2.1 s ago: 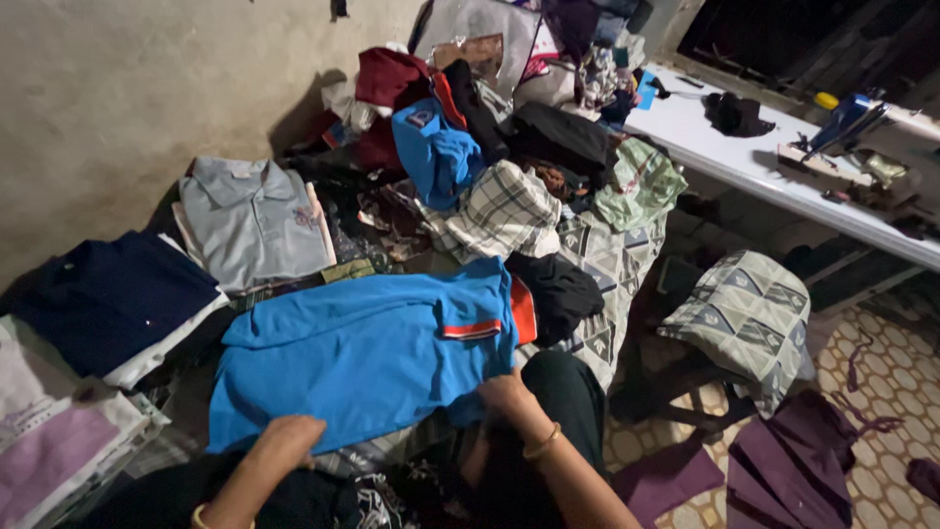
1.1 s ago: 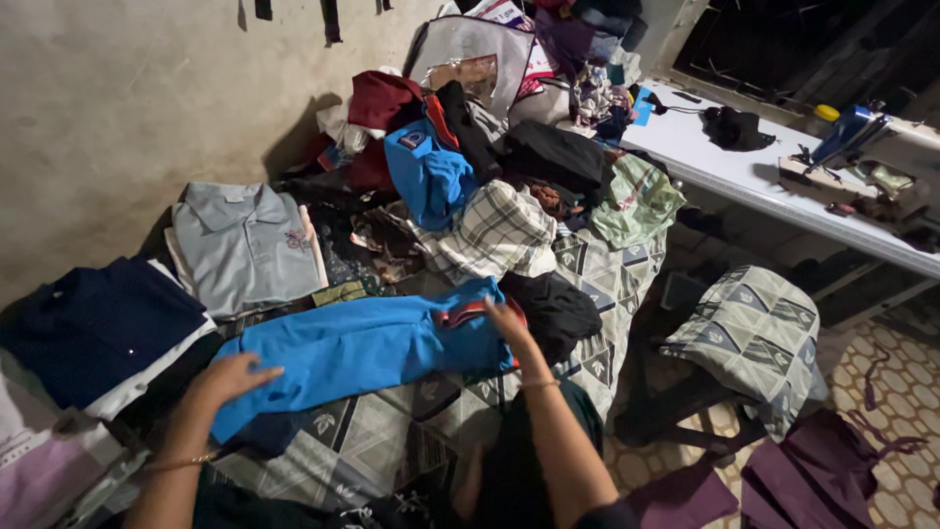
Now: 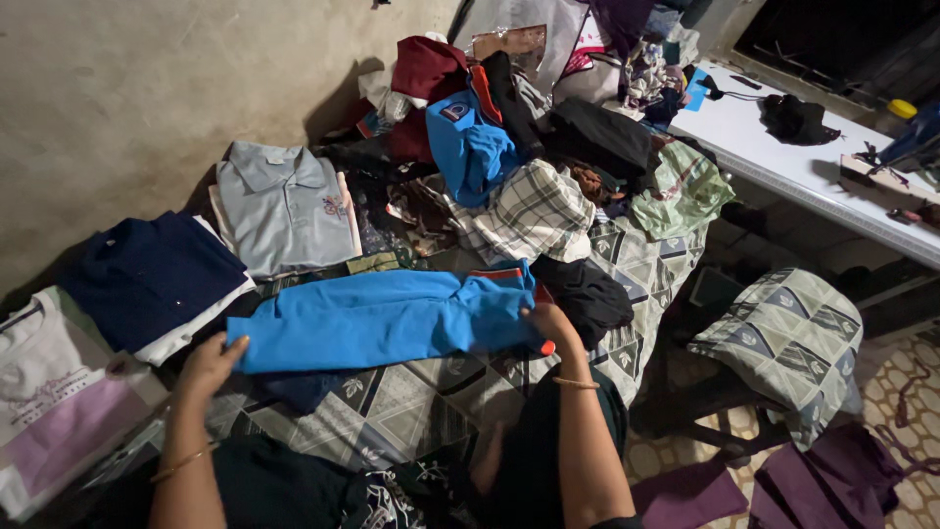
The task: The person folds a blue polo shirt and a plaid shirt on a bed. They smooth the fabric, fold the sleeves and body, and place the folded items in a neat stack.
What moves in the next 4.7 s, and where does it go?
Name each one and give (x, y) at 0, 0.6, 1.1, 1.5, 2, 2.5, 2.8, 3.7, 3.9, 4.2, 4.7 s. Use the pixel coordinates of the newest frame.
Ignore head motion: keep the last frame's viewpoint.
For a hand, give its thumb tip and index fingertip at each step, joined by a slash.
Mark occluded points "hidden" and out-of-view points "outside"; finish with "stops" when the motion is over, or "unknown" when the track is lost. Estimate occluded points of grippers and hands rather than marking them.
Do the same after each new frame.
blue polo shirt with orange collar: (389, 316) (384, 330) (389, 336) (394, 338) (385, 339) (386, 338) (386, 336) (375, 340) (365, 340) (364, 339) (386, 331)
left hand: (251, 334)/(229, 332) (240, 350)/(214, 345) (244, 329)/(235, 332) (252, 319)/(255, 321) (236, 299)/(232, 313) (292, 308)/(288, 306) (301, 315)/(296, 312) (430, 311)/(431, 302) (413, 294)/(413, 291) (400, 327)/(400, 314) (424, 336)/(421, 329)
right hand: (518, 308)/(527, 320) (527, 335)/(549, 336) (523, 306)/(536, 305) (512, 299)/(525, 300) (504, 302)/(523, 299) (549, 285)/(557, 290) (524, 305)/(537, 307) (521, 280)/(525, 276) (523, 282)/(528, 276) (527, 279)/(532, 275) (503, 295)/(517, 287)

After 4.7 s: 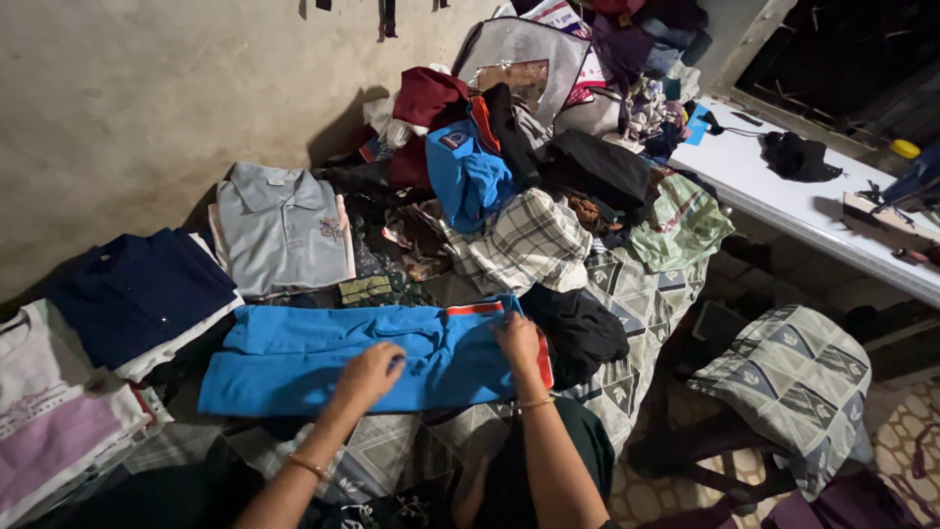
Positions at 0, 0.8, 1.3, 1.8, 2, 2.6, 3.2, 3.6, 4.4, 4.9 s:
blue polo shirt with orange collar: (367, 357) (359, 359) (360, 362) (359, 364) (362, 360) (353, 361) (377, 362) (378, 362) (391, 361) (416, 366)
left hand: (403, 363)/(401, 356) (438, 320)/(437, 315) (470, 375)/(484, 356) (484, 353)/(477, 360) (460, 331)/(476, 337) (446, 322)/(429, 297) (236, 346)/(207, 346) (254, 336)/(230, 340) (278, 313)/(264, 319) (376, 304)/(365, 298)
right hand: (490, 325)/(505, 316) (490, 320)/(486, 321) (522, 374)/(516, 371) (510, 370)/(503, 365) (505, 338)/(499, 334) (496, 329)/(508, 325) (493, 317)/(501, 316) (490, 321)/(498, 320) (487, 312)/(491, 310) (484, 313)/(488, 313)

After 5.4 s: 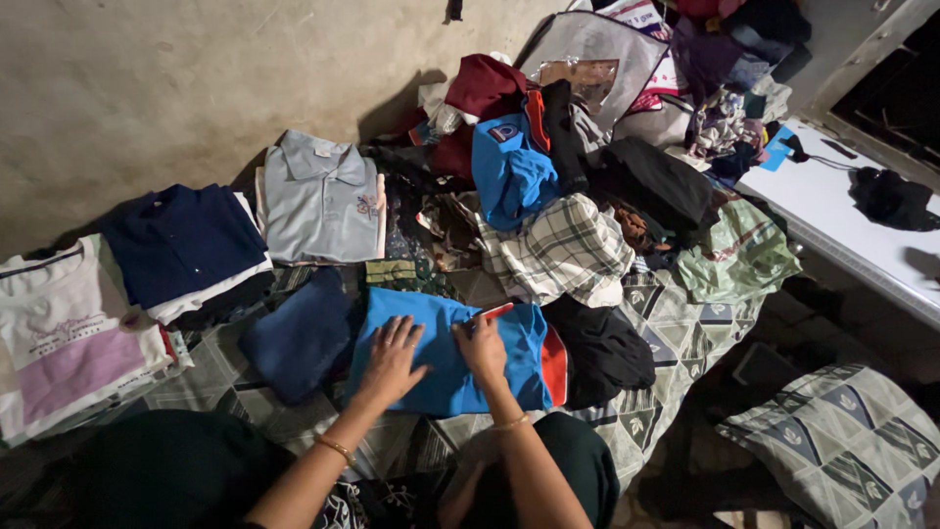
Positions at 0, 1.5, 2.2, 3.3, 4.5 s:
blue polo shirt with orange collar: (452, 354) (444, 349) (453, 355) (421, 353) (418, 351)
left hand: (429, 365)/(419, 325) (374, 329)/(356, 301) (362, 343)/(364, 333) (421, 353)/(422, 356) (426, 348)/(414, 339)
right hand: (453, 328)/(472, 324) (532, 326)/(560, 329) (545, 347)/(561, 359) (450, 314)/(451, 304) (453, 314)/(445, 300)

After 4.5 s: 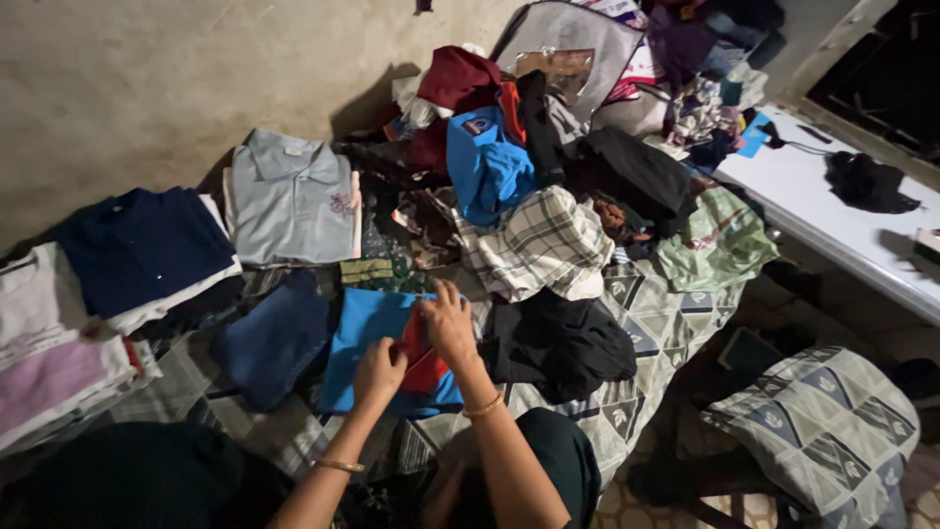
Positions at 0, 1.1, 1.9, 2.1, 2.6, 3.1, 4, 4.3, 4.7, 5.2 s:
blue polo shirt with orange collar: (394, 353) (393, 356) (378, 350) (364, 348) (374, 356) (384, 358) (377, 352) (377, 354) (367, 359) (384, 338)
left hand: (403, 349)/(391, 341) (423, 349)/(414, 347) (340, 346)/(325, 336) (325, 347)/(310, 330) (379, 342)/(380, 320) (379, 302)/(369, 286) (351, 325)/(319, 311) (357, 326)/(331, 313) (343, 334)/(325, 310) (299, 330)/(282, 306)
right hand: (427, 314)/(419, 300) (452, 309)/(454, 308) (408, 311)/(413, 303) (406, 332)/(411, 313) (390, 349)/(402, 312) (399, 339)/(421, 310) (404, 341)/(435, 322) (406, 339)/(423, 338) (404, 340)/(390, 347) (398, 326)/(398, 315)

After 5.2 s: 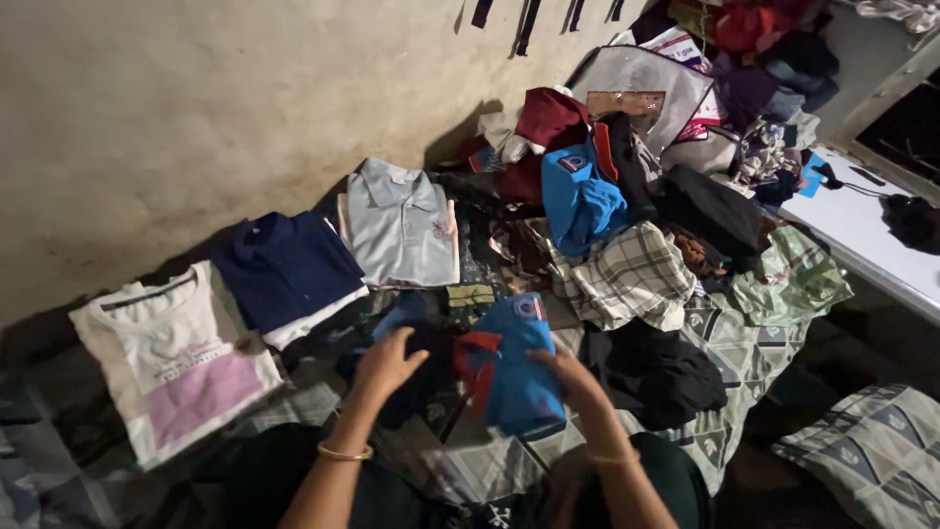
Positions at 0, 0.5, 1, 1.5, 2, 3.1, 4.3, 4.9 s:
blue polo shirt with orange collar: (511, 364) (437, 165) (405, 229) (470, 368) (477, 375) (520, 375) stops
left hand: (425, 352)/(407, 328) (427, 355)/(413, 334) (418, 326)/(416, 327) (397, 310)/(425, 316) (443, 350)/(422, 356) (639, 380)/(641, 371) (544, 346)/(532, 337) (524, 360)/(524, 342)
right hand: (529, 353)/(521, 342) (468, 169)/(457, 166) (422, 243)/(410, 244) (496, 362)/(496, 358) (504, 360)/(513, 342) (581, 357)/(567, 349) (593, 359)/(576, 354) (596, 353)/(579, 347)

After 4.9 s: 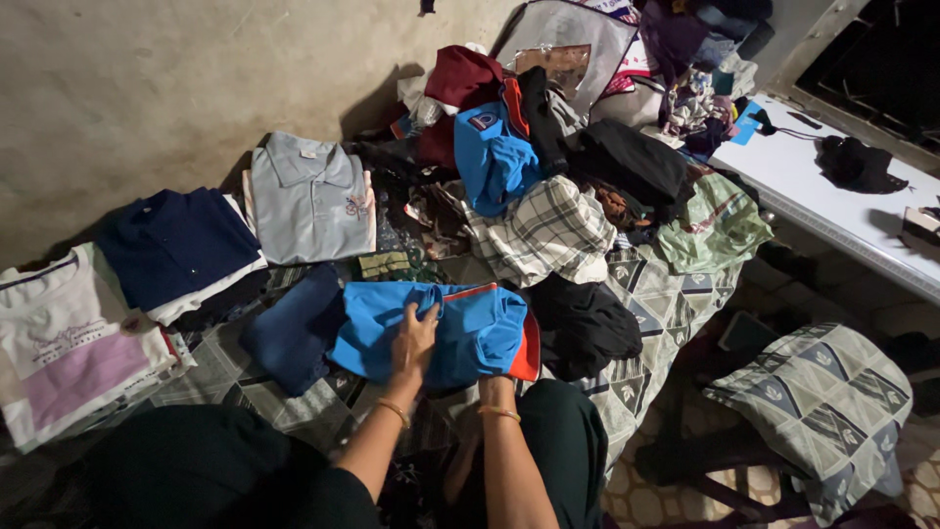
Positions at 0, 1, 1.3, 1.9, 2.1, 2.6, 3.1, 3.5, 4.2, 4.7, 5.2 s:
blue polo shirt with orange collar: (438, 335) (429, 331) (426, 329) (360, 329) (365, 331) (363, 329) stops
left hand: (434, 322)/(434, 305) (271, 292)/(265, 287) (291, 287)/(294, 287) (309, 294)/(320, 297) (304, 296)/(301, 294) (276, 302)/(268, 302) (338, 318)/(335, 313) (349, 329)/(346, 326) (303, 353)/(291, 360) (301, 327)/(300, 319) (305, 349)/(285, 331)
right hand: (506, 311)/(492, 307) (573, 299)/(560, 288) (542, 292)/(530, 284) (406, 279)/(399, 273) (451, 304)/(450, 305) (432, 323)/(446, 324) (430, 326)/(441, 321) (413, 349)/(442, 331) (417, 350)/(433, 350) stops

